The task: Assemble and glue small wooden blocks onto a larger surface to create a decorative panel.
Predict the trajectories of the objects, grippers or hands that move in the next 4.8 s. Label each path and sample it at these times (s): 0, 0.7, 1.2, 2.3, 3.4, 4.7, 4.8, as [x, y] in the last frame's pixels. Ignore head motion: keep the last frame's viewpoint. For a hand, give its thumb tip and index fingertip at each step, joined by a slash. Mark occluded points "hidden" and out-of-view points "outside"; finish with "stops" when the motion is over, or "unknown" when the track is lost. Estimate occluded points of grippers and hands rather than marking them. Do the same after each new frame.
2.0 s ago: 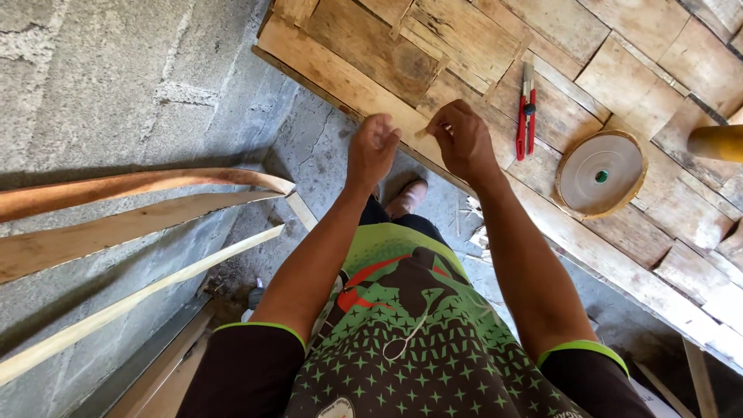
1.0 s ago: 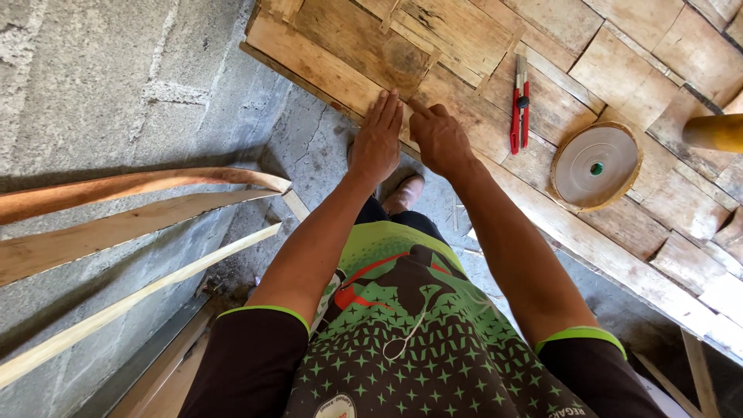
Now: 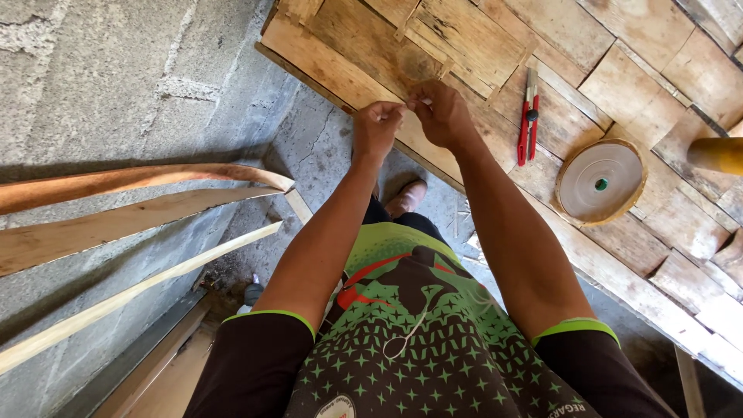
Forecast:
small strip of brown paper tape: [407, 106] [423, 108] [405, 103] [398, 97] [394, 90] hidden hidden
left hand: [404, 109]/[404, 109] [421, 111]/[418, 121] [401, 102]/[398, 109] [398, 95]/[392, 108] [395, 88]/[384, 99] [388, 97]/[387, 110] [387, 97]/[386, 110]
right hand: [413, 103]/[414, 101] [430, 106]/[433, 101] [412, 94]/[415, 92] [409, 91]/[409, 93] [401, 86]/[401, 82] [508, 134]/[539, 118] [514, 135]/[540, 118]

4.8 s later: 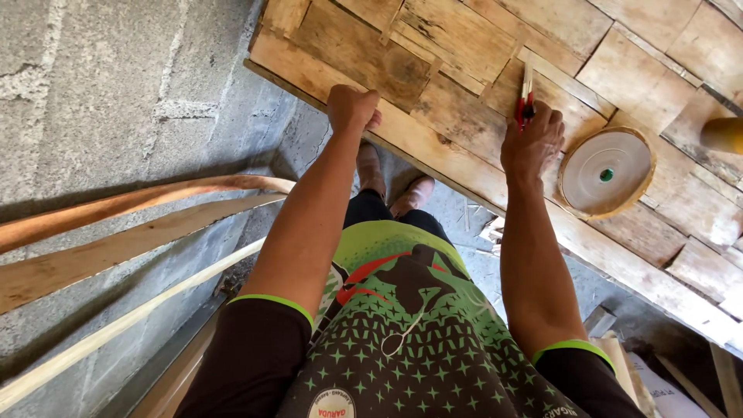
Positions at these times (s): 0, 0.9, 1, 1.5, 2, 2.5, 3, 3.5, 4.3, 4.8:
red utility knife: [526, 109] [412, 118] [410, 117] [401, 109] [414, 115] [497, 155] [533, 135] [548, 151] stops
small strip of brown paper tape: hidden hidden hidden hidden [370, 99] [394, 113] [419, 126] [445, 140] [420, 131] hidden
left hand: [374, 96]/[375, 109] [371, 99]/[372, 105] [370, 100]/[371, 107] [371, 101]/[372, 105] [356, 86]/[359, 97] [377, 88]/[304, 62] [376, 104]/[349, 84] [429, 145]/[429, 142] [418, 128]/[418, 132] [412, 120]/[410, 127]
right hand: [509, 123]/[534, 104] [412, 129]/[412, 116] [411, 128]/[410, 115] [413, 115]/[403, 104] [422, 122]/[415, 114] [495, 161]/[500, 156] [522, 148]/[546, 126] [460, 144]/[459, 138] [424, 122]/[426, 122] [418, 118]/[421, 117]

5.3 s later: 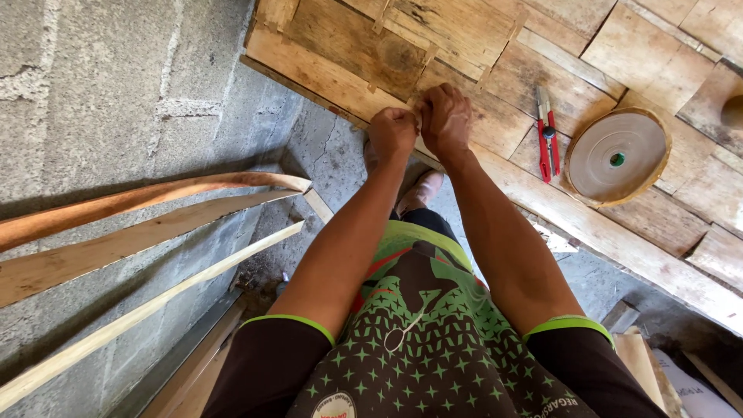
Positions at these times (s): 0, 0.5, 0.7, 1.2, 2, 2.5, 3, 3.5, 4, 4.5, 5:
small strip of brown paper tape: hidden hidden hidden hidden [415, 102] [426, 108] [439, 116] [535, 136] outside outside outside
left hand: [410, 112]/[411, 117] [406, 104]/[402, 109] [407, 104]/[402, 111] [406, 105]/[401, 110] [407, 106]/[392, 106] [404, 98]/[382, 99] [424, 112]/[416, 102] [494, 106]/[485, 91] [653, 158]/[651, 132] outside/[736, 112] outside
right hand: [421, 102]/[424, 102] [413, 96]/[420, 98] [412, 97]/[420, 100] [428, 88]/[443, 81] [424, 94]/[445, 80] [509, 126]/[548, 101] [456, 122]/[463, 112] [550, 139]/[550, 138] outside outside outside

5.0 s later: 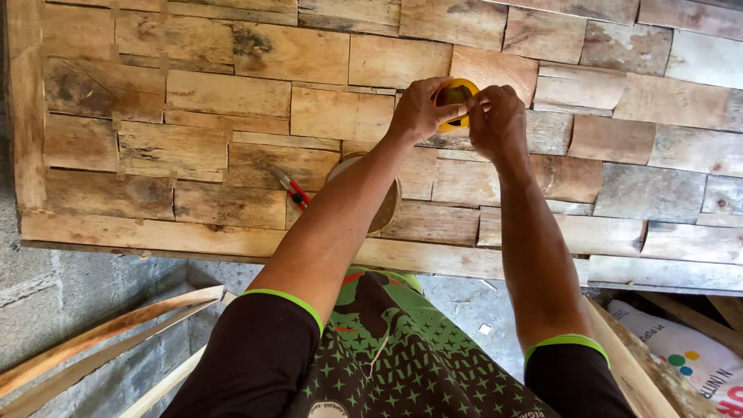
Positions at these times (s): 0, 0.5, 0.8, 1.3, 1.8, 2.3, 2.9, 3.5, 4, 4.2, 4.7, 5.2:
small strip of brown paper tape: [469, 104] [455, 111] [465, 108] [465, 110] [463, 110] [461, 111] [449, 120] [442, 114] [427, 121] [401, 135] [310, 167] [229, 169]
left hand: [466, 112]/[451, 80] [449, 91]/[454, 90] [463, 115]/[452, 90] [458, 111]/[446, 89] [456, 111]/[450, 112] [456, 111]/[451, 120] [449, 115]/[443, 125] [442, 111]/[439, 119] [419, 127]/[416, 134] [395, 140]/[394, 147] [308, 175]/[312, 181] [224, 187]/[213, 165]
right hand: [473, 99]/[476, 104] [467, 103]/[471, 106] [474, 100]/[472, 106] [482, 101]/[480, 104] [477, 103]/[480, 106] [470, 110]/[473, 107] [453, 106]/[461, 94] [449, 101]/[454, 92] [453, 102]/[454, 100] [408, 132]/[412, 120] [310, 157]/[315, 154] [231, 160]/[233, 158]

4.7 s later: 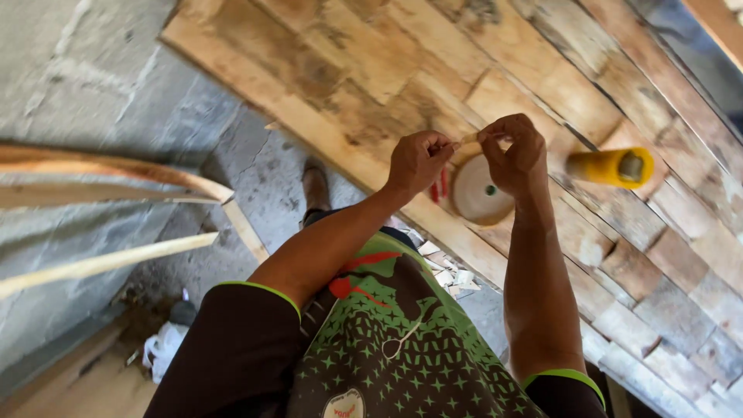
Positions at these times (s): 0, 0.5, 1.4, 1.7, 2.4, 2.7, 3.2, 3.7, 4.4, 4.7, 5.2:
small strip of brown paper tape: [467, 140] [365, 83] [358, 85] [362, 83] [364, 81] [360, 80] [359, 81] [354, 85] stops
left hand: [457, 146]/[448, 152] [336, 94]/[344, 67] [346, 115]/[359, 80] [347, 118]/[361, 86] [349, 114]/[362, 82] [347, 114]/[363, 80] [345, 116]/[360, 82] [344, 114]/[358, 81] [343, 114]/[357, 85] stops
right hand: [483, 134]/[487, 134] [374, 77]/[377, 77] [364, 78]/[367, 77] [366, 77]/[366, 77] [375, 73]/[375, 72] [364, 77]/[375, 71] [366, 78]/[380, 73] [359, 80]/[377, 75] [366, 79]/[374, 80] [366, 86]/[377, 83] [367, 85]/[373, 79]

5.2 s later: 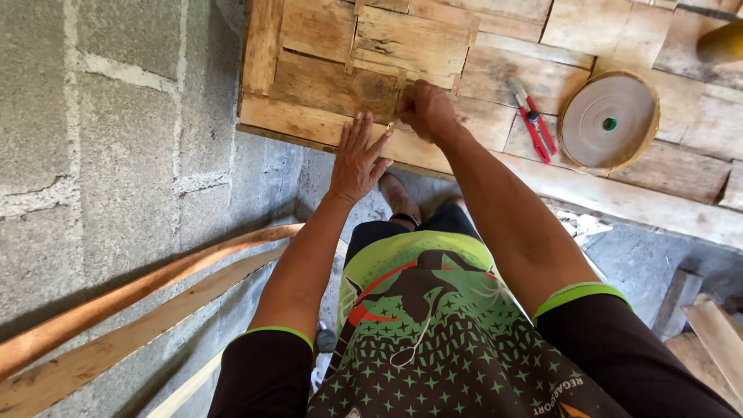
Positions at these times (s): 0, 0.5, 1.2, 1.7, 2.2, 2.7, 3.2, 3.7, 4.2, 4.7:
left hand: [394, 159]/[391, 128] [391, 156]/[386, 127] [393, 129]/[389, 127] [399, 138]/[388, 132] [394, 151]/[392, 142] [417, 154]/[405, 131] stops
right hand: [402, 116]/[405, 108] [449, 140]/[454, 138] [443, 152]/[444, 144] [411, 125]/[414, 128] [402, 118]/[403, 117] [401, 114]/[403, 111] [401, 108]/[412, 106] [402, 115]/[409, 108] [403, 112]/[413, 109] [414, 113]/[412, 104]

